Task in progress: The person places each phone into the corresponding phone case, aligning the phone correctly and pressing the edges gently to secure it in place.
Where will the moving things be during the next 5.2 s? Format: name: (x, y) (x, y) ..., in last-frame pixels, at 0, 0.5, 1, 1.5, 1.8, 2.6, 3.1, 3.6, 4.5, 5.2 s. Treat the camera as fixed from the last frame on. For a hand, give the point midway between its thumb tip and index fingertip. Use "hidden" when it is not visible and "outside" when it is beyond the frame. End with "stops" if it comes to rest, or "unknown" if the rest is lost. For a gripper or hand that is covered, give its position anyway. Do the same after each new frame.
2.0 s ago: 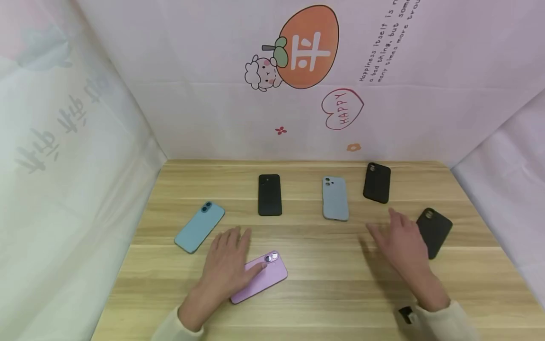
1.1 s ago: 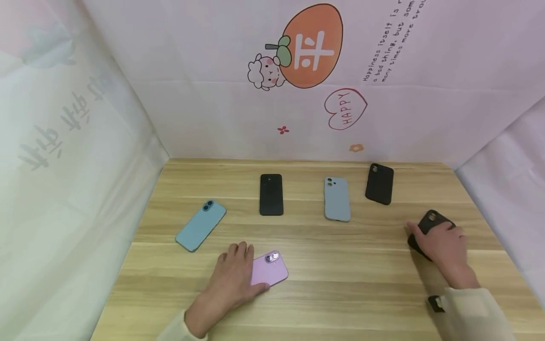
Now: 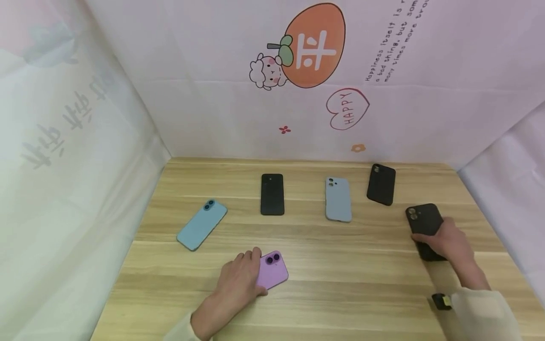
pink phone: (264, 274) (266, 273) (261, 258) (267, 245) (273, 242) (282, 243) (285, 246) (288, 256) (290, 260) (290, 260)
black phone case: (426, 231) (422, 229) (414, 223) (395, 216) (381, 213) (336, 212) (309, 219) (294, 223) (288, 228) (288, 232)
left hand: (268, 278) (269, 274) (266, 247) (269, 227) (277, 224) (286, 225) (290, 224) stops
right hand: (436, 229) (433, 223) (419, 214) (397, 210) (383, 206) (338, 205) (314, 208) (298, 212) (293, 214) (301, 213)

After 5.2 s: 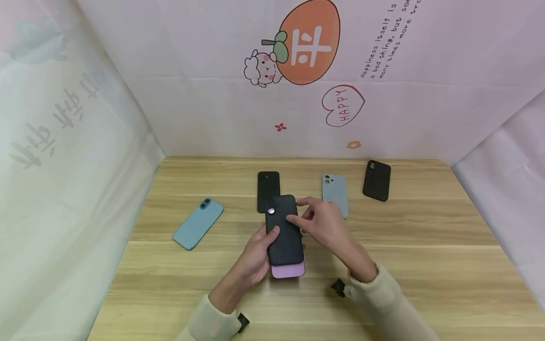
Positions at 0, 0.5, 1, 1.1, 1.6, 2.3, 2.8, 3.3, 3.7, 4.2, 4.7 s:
black phone case: (284, 230) (290, 237) (293, 242) (294, 243) (294, 248) (295, 253) (294, 254) (294, 258) (294, 258) (295, 261) (294, 255)
left hand: (287, 222) (293, 227) (298, 231) (298, 232) (298, 235) (300, 238) (300, 239) (302, 243) (302, 244) (304, 246) (301, 242)
right hand: (297, 211) (296, 203) (293, 208) (293, 209) (292, 214) stops

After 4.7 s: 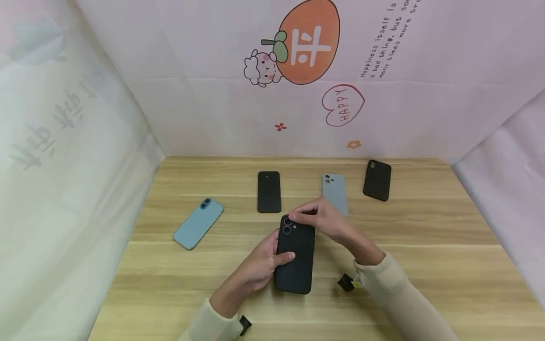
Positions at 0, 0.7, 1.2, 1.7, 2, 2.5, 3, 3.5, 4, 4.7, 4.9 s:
pink phone: (295, 255) (288, 250) (288, 252) (287, 250) (289, 250) (286, 243) (281, 232) stops
black phone case: (295, 255) (288, 250) (288, 252) (287, 250) (289, 250) (286, 243) (281, 232) stops
left hand: (301, 242) (294, 237) (293, 238) (293, 234) (292, 232) (289, 234) (280, 225) (282, 225) (281, 222) (277, 220) (276, 217)
right hand: (293, 217) (300, 219) (301, 220) (303, 220) (304, 219) (302, 214) (297, 229) (299, 233) (299, 232) (299, 236) (300, 239)

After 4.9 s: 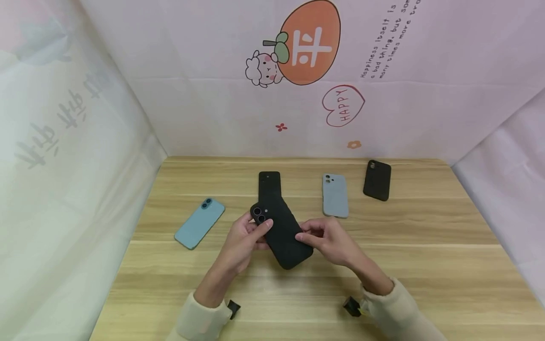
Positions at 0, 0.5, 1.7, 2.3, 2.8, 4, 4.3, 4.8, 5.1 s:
pink phone: (282, 232) (288, 245) (283, 229) (284, 228) (285, 230) (280, 225) stops
black phone case: (282, 232) (288, 245) (283, 229) (284, 228) (285, 230) (280, 225) stops
left hand: (277, 217) (284, 228) (273, 217) (274, 216) (274, 217) (274, 215) stops
right hand: (301, 238) (307, 245) (315, 220) (318, 219) (317, 218) (315, 231) (311, 234) stops

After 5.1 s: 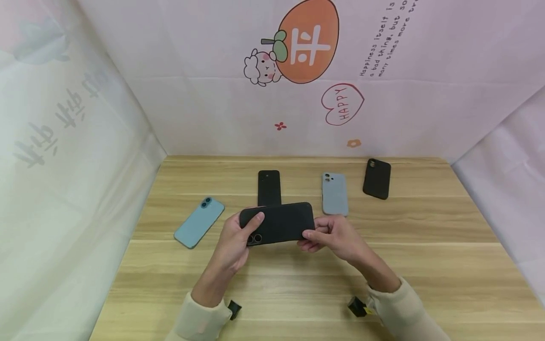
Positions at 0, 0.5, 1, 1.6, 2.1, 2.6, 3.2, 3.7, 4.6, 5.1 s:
pink phone: (277, 224) (277, 225) (277, 226) (288, 246) (286, 241) (291, 228) (309, 242) (320, 256) (319, 262) (319, 262)
black phone case: (277, 224) (277, 225) (277, 226) (288, 246) (286, 241) (291, 228) (309, 242) (320, 256) (319, 262) (319, 262)
left hand: (268, 213) (268, 213) (269, 215) (286, 232) (282, 224) (283, 230) (302, 242) (314, 254) (311, 261) (312, 259)
right hand: (308, 237) (308, 240) (307, 241) (298, 240) (298, 235) (306, 231) (325, 245) (337, 263) (335, 266) (336, 267)

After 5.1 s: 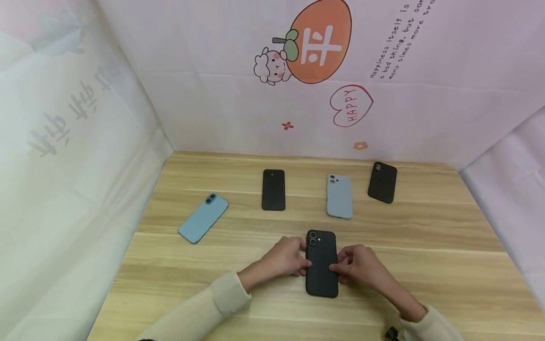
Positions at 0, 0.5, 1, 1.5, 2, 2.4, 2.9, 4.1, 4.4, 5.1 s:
light blue phone: (204, 218) (204, 218) (204, 218) (204, 218) (207, 215) (208, 214) (208, 214) (211, 213) (216, 211) (246, 220)
pale blue phone case: (340, 196) (340, 196) (340, 196) (340, 196) (340, 196) (338, 195) (334, 198) (329, 193) (330, 193) (325, 196)
left hand: (315, 260) (314, 258) (305, 247) (250, 209) (213, 211) (212, 218) (211, 219) (215, 203) (223, 200) (253, 204)
right hand: (339, 269) (339, 269) (345, 239) (354, 210) (346, 202) (345, 195) (341, 198) (338, 191) (337, 190) (330, 197)

